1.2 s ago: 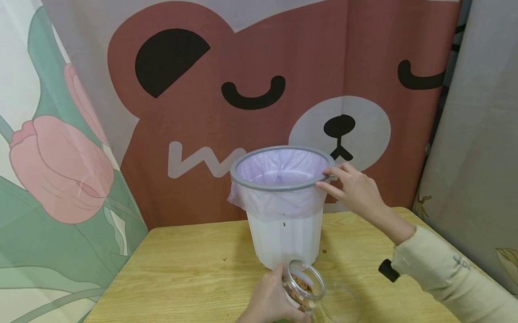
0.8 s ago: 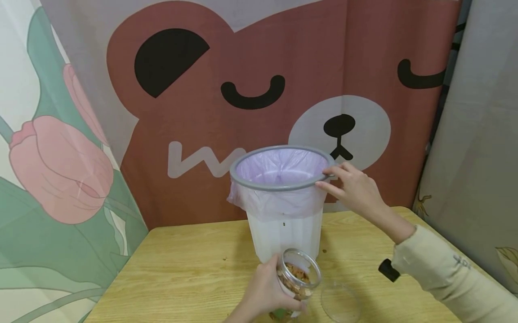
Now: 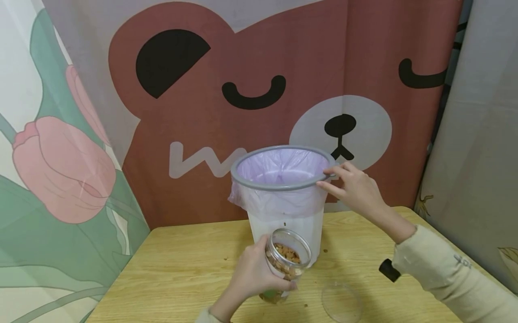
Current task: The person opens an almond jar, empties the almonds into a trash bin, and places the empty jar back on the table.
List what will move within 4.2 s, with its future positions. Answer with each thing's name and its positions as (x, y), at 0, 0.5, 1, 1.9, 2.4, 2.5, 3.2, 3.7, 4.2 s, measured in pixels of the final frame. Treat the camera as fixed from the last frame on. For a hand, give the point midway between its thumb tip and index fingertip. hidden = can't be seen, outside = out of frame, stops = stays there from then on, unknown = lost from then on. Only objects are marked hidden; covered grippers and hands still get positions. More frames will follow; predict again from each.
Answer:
clear plastic almond jar: (282, 264) (277, 252) (279, 249) (278, 240) (277, 238) (277, 238) (274, 226) (267, 209) (261, 194)
left hand: (289, 262) (284, 250) (285, 247) (287, 237) (287, 231) (287, 230) (281, 221) (274, 205) (269, 189)

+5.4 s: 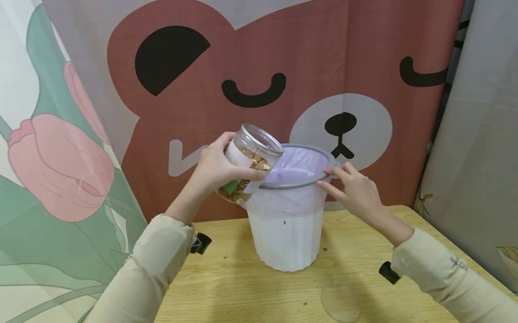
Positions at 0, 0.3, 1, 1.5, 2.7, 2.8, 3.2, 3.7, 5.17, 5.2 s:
clear plastic almond jar: (248, 164) (246, 160) (242, 158) (239, 158) stops

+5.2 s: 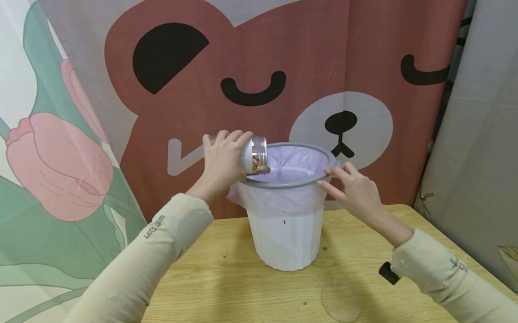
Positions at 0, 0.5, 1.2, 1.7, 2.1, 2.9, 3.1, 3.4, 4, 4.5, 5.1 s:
clear plastic almond jar: (236, 155) (236, 155) (239, 154) (240, 154) (243, 154) (242, 154) (243, 153) (245, 152) stops
left hand: (250, 154) (251, 154) (252, 154) (254, 152) (255, 153) (254, 151) (254, 150) (255, 149) stops

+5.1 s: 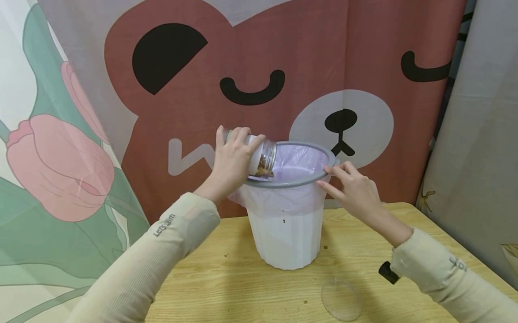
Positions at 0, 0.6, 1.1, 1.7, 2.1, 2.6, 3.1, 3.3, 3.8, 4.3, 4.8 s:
clear plastic almond jar: (247, 152) (247, 151) (248, 151) (250, 150) (252, 149) (252, 145) stops

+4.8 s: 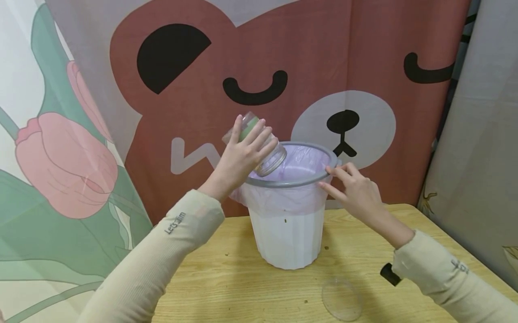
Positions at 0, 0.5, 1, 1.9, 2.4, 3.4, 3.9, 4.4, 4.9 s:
clear plastic almond jar: (257, 144) (249, 129) (257, 142) (253, 141) (251, 142) (258, 140) (253, 143) (253, 147) (254, 148)
left hand: (266, 144) (257, 128) (265, 138) (259, 141) (259, 140) (259, 140) (255, 139) (256, 143) (257, 146)

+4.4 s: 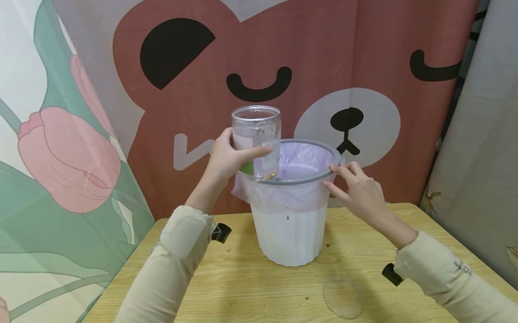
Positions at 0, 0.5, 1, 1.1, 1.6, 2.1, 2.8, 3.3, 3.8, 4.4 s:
clear plastic almond jar: (257, 144) (258, 145) (261, 147) (261, 148) (262, 149) (261, 150) (263, 153) stops

